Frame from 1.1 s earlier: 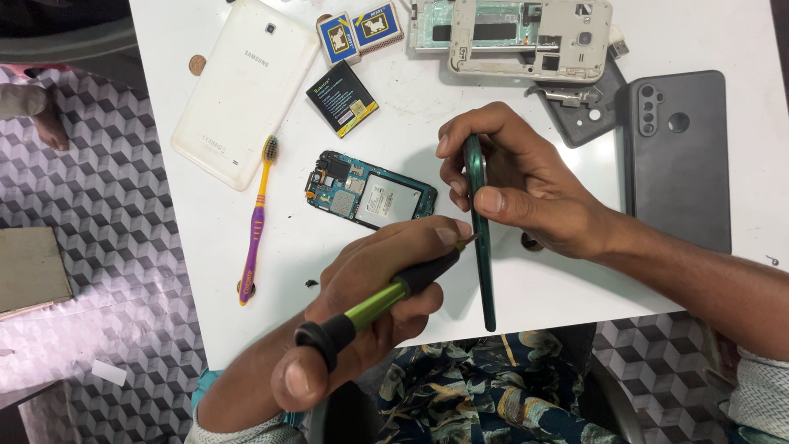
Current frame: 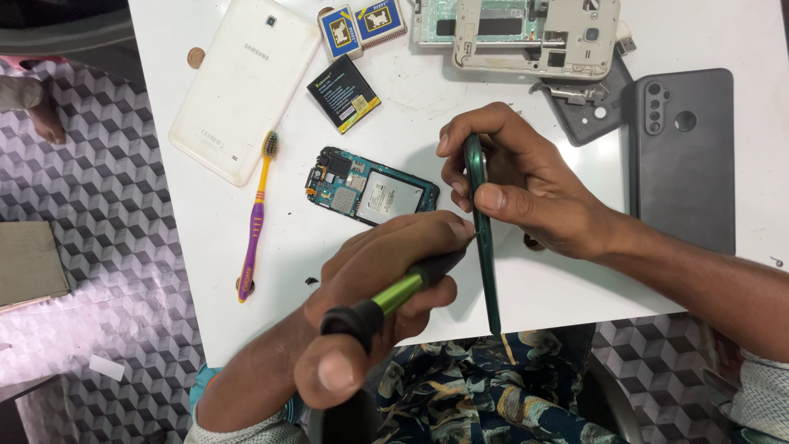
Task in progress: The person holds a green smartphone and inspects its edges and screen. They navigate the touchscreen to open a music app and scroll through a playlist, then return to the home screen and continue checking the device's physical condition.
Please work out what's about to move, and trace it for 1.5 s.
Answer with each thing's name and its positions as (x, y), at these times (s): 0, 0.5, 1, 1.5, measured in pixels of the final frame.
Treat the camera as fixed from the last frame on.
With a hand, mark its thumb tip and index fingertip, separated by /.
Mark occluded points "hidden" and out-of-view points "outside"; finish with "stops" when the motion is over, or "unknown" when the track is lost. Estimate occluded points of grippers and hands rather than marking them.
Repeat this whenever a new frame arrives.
green and black screwdriver: (401, 291) (415, 314) (437, 358) (392, 299)
left hand: (420, 286)/(447, 231) (466, 294)/(456, 244) (493, 318)/(466, 275) (382, 345)/(443, 252)

